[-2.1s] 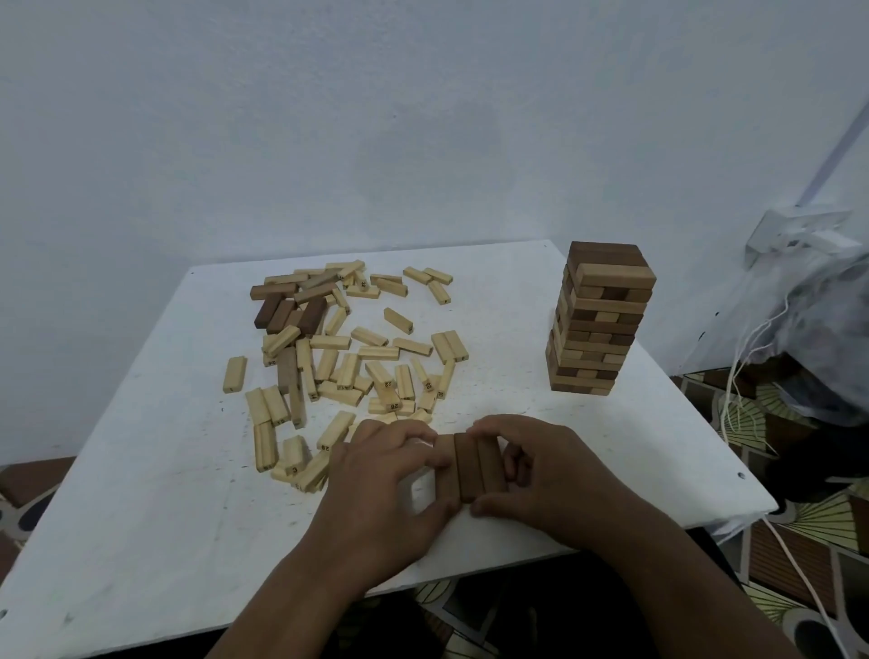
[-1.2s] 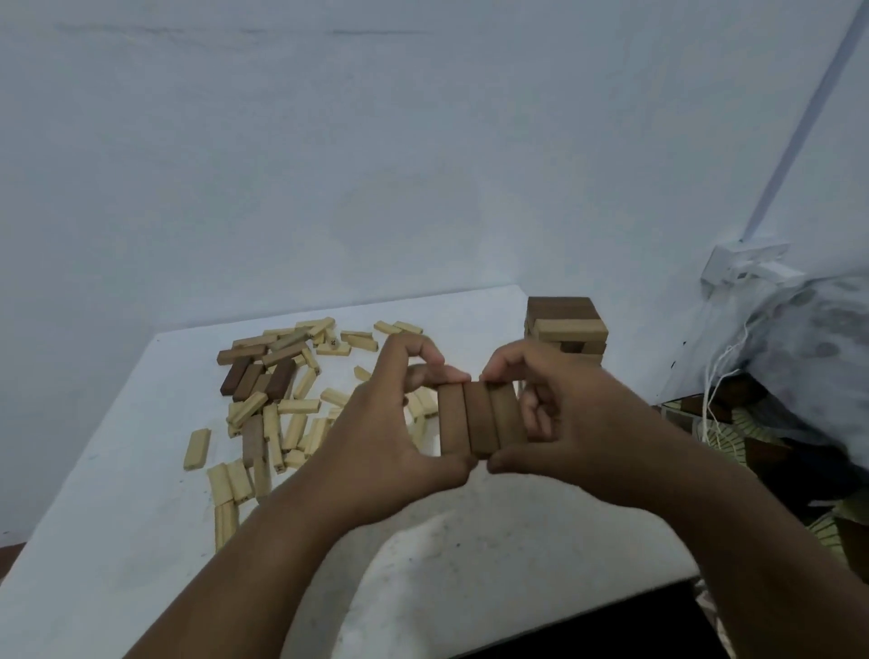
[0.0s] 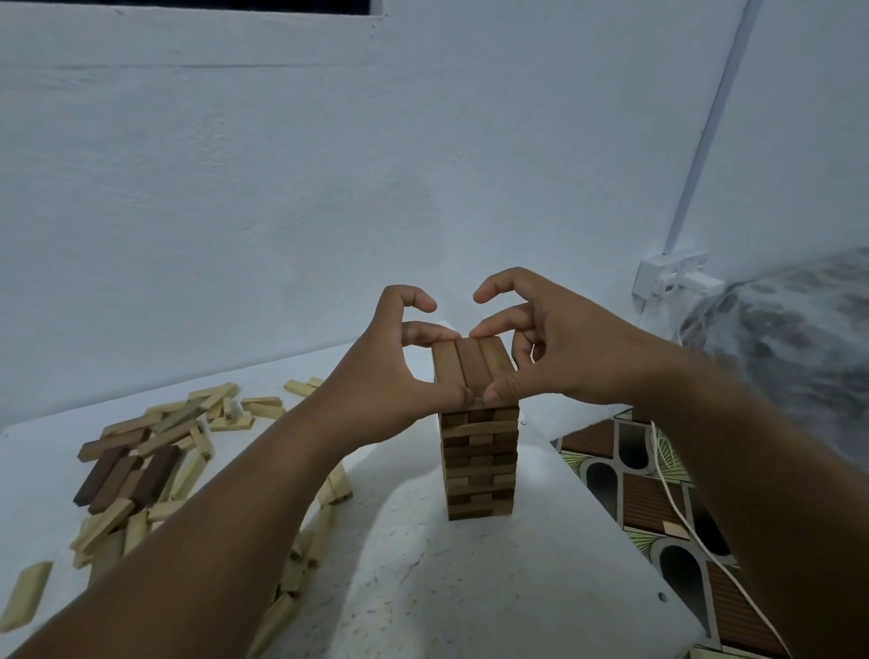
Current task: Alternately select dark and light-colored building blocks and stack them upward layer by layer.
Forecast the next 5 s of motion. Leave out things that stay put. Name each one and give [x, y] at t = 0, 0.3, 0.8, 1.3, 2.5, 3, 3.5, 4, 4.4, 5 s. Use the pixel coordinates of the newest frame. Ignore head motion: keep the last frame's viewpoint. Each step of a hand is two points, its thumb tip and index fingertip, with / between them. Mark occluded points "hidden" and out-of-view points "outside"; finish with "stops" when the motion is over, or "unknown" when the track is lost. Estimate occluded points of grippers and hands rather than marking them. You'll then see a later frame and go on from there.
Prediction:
reddish-brown wooden block: [114, 484] [114, 484] [114, 484] [114, 484] [114, 484] [115, 487] [14, 488] outside [274, 641] outside
dark brown wooden block: [156, 476] [156, 476] [156, 476] [156, 476] [147, 477] [145, 442] [95, 527] [146, 479] [381, 609] [419, 619]
grayish-tan wooden block: [107, 557] [107, 557] [107, 557] [107, 557] [107, 557] [107, 557] [108, 574] [125, 525] [361, 654] [376, 658]
left hand: [470, 395]/[435, 312] [464, 395]/[433, 313] [467, 395]/[434, 309] [463, 390]/[429, 301] [67, 497]/[107, 449] [105, 501]/[130, 458] [26, 477]/outside outside [273, 615]/[277, 560] outside/[322, 644]
right hand: [486, 405]/[475, 307] [484, 404]/[473, 305] [482, 404]/[471, 306] [477, 389]/[469, 291] [148, 499]/[131, 481] [150, 453]/[129, 436] [52, 577]/[115, 519] [109, 517]/[142, 542] [337, 625]/outside [401, 623]/[410, 602]

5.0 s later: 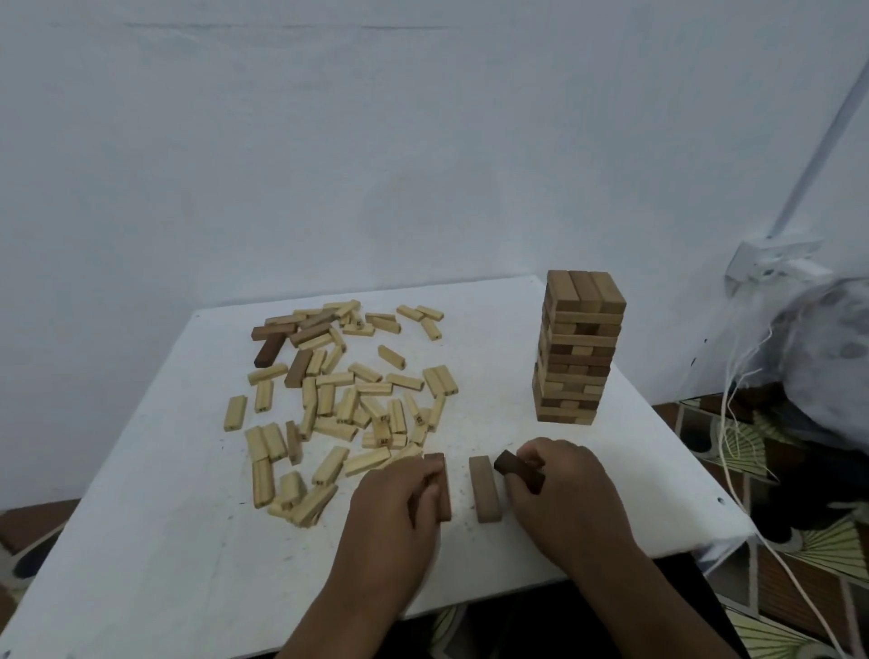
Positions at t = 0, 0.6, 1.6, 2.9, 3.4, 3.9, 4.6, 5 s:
reddish-brown wooden block: [439, 486] [439, 488] [442, 509] [475, 447] [590, 270] [602, 273] [599, 280] [598, 280]
dark brown wooden block: [519, 470] [481, 481] [451, 467] [471, 405] [577, 237] [590, 249] [588, 258] [586, 261]
grayish-tan wooden block: [485, 489] [461, 485] [451, 489] [473, 424] [581, 253] [595, 259] [594, 267] [593, 268]
left hand: [434, 483]/[451, 466] [416, 500]/[437, 481] [435, 519]/[434, 497] [430, 469]/[397, 409] [543, 283]/[497, 229] [561, 278]/[526, 234] [564, 285]/[531, 239] [559, 292]/[527, 237]
right hand: [506, 469]/[512, 458] [456, 521]/[463, 465] [453, 530]/[461, 483] [504, 466]/[528, 415] [613, 299]/[649, 251] [621, 291]/[650, 251] [619, 297]/[646, 258] [618, 300]/[646, 259]

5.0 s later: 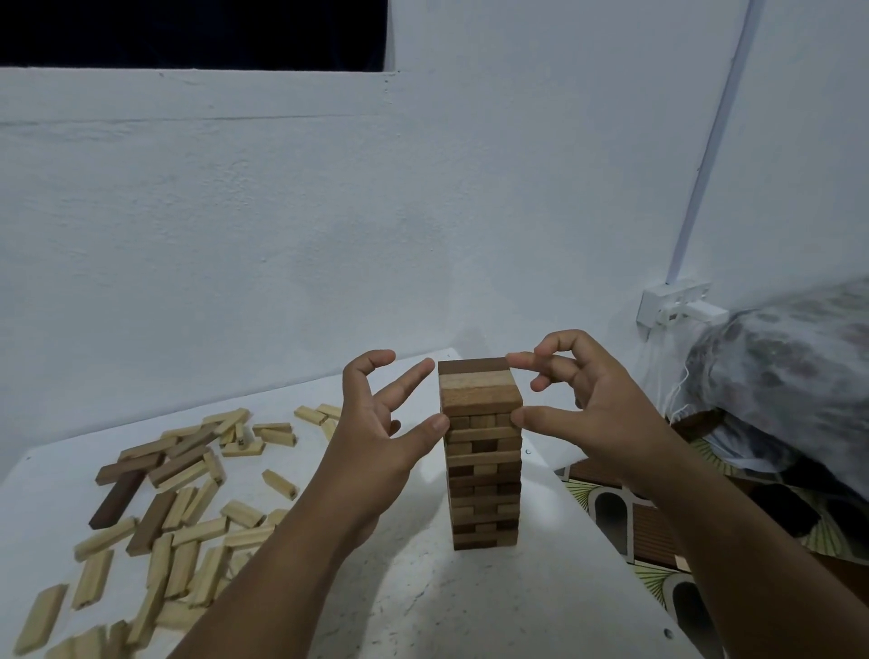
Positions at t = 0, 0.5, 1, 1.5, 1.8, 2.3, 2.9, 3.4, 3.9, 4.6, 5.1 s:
reddish-brown wooden block: [481, 399] hidden hidden hidden hidden hidden hidden [471, 419] stops
dark brown wooden block: [474, 365] [459, 377] stops
grayish-tan wooden block: [477, 380] [461, 393] stops
dark brown wooden block: [117, 500] [117, 500] [117, 500] [118, 489] [81, 479] [45, 512] [20, 531] [155, 571] outside outside outside
tan-brown wooden block: [178, 465] [178, 465] [178, 465] [163, 472] [176, 468] [165, 483] [176, 475] [246, 550] outside outside outside
medium brown wooden block: [151, 523] [151, 523] [151, 523] [162, 505] hidden hidden hidden hidden hidden [438, 628] outside
left hand: [444, 410]/[399, 350] [271, 406]/[224, 346] outside [126, 500]/[102, 477] [80, 477]/[58, 463] [38, 503]/[18, 484] [6, 528]/outside [149, 577]/[134, 538] outside outside outside
right hand: [512, 413]/[534, 360] [359, 392]/[378, 328] [143, 479]/[114, 471] [137, 532]/[135, 485] [166, 463]/[152, 458] [168, 471]/[147, 476] [195, 472]/[172, 481] [213, 546]/[265, 561] [376, 658]/[395, 629] [416, 641]/[418, 585] outside/[361, 626]

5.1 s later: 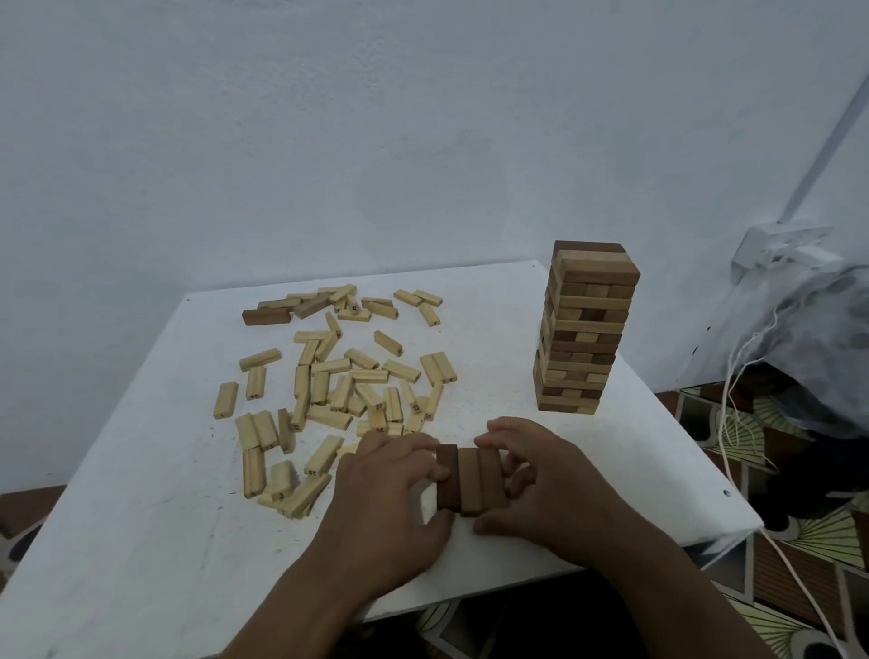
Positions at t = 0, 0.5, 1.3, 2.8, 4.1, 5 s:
dark brown wooden block: [448, 478] [447, 479] [554, 225] [587, 229] hidden hidden
tan-brown wooden block: [470, 480] [469, 478] [577, 238] [604, 238] hidden hidden
medium brown wooden block: [492, 478] [491, 477] [632, 208] [646, 220] hidden hidden
orange-brown wooden block: [266, 317] [266, 317] [266, 317] [266, 317] [270, 319] [201, 318]
tan wooden block: [278, 304] [278, 304] [278, 304] [278, 304] [278, 304] [255, 302]
left hand: [451, 514]/[449, 482] [460, 521]/[441, 481] [559, 277]/[531, 201] [594, 264]/[576, 181] [259, 326]/[266, 313] [197, 327]/[193, 332]
right hand: [468, 524]/[469, 437] [474, 520]/[466, 445] [587, 285]/[595, 189] [613, 264]/[611, 183] [313, 311]/[300, 313] [258, 300]/[253, 295]

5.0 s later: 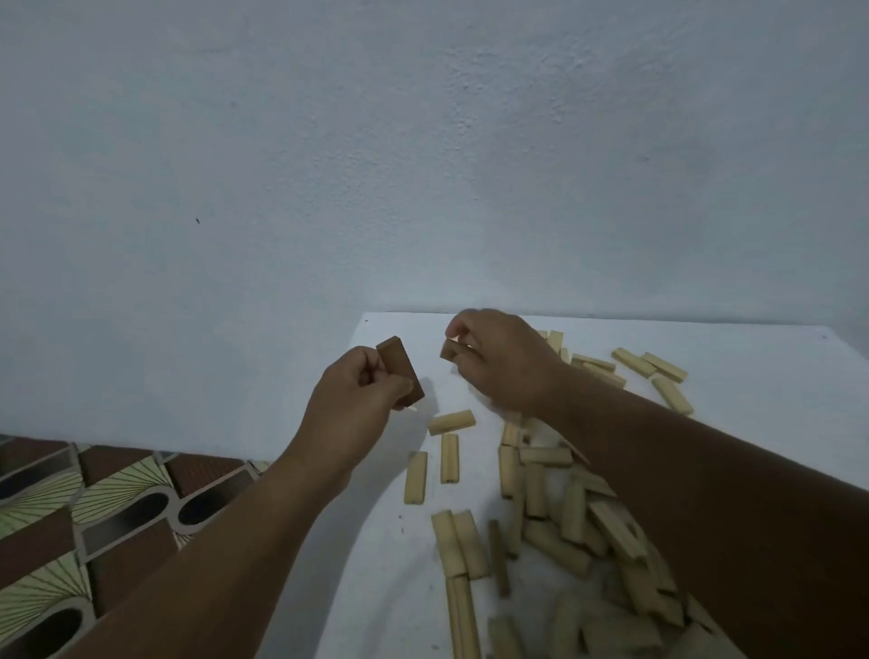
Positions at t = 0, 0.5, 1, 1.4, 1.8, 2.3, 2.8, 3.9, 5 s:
orange-brown wooden block: [401, 371] [733, 610] outside outside outside outside outside outside outside
tan wooden block: [452, 351] [836, 652] outside outside outside outside outside outside outside
left hand: [398, 385]/[390, 386] [744, 596]/[710, 523] outside/[765, 633] outside outside outside outside outside outside
right hand: [458, 349]/[450, 340] [801, 627]/[840, 631] outside outside outside outside outside outside outside

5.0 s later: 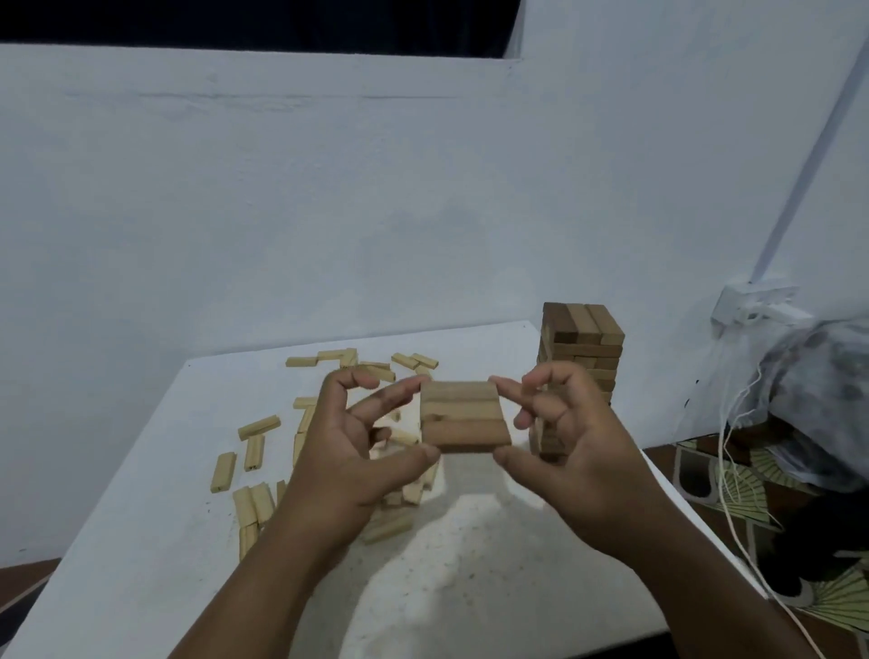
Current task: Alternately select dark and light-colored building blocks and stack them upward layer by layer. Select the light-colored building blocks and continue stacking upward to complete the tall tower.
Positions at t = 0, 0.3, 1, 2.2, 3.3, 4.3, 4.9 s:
orange-brown wooden block: [466, 435] [557, 331] [589, 323] stops
tan wooden block: [462, 410] [552, 308] [585, 307] stops
grayish-tan wooden block: [459, 391] [540, 292] [577, 298] stops
small pale wooden block: hidden hidden hidden hidden [431, 466] [534, 523] [549, 518]
small pale wooden block: hidden hidden hidden hidden [451, 445] [556, 530] [557, 521]
small pale wooden block: hidden hidden hidden hidden [462, 438] [571, 522] [573, 515]
left hand: [434, 458]/[383, 393] [518, 344]/[461, 296] [558, 322]/[519, 287] [535, 292]/[549, 285] [448, 467]/[433, 451] [529, 509]/[523, 508] [544, 520]/[549, 509]
right hand: [496, 457]/[522, 391] [580, 350]/[607, 284] [610, 336]/[630, 286] [669, 294]/[619, 289] [473, 482]/[447, 447] [571, 563]/[561, 560] [566, 559]/[559, 548]

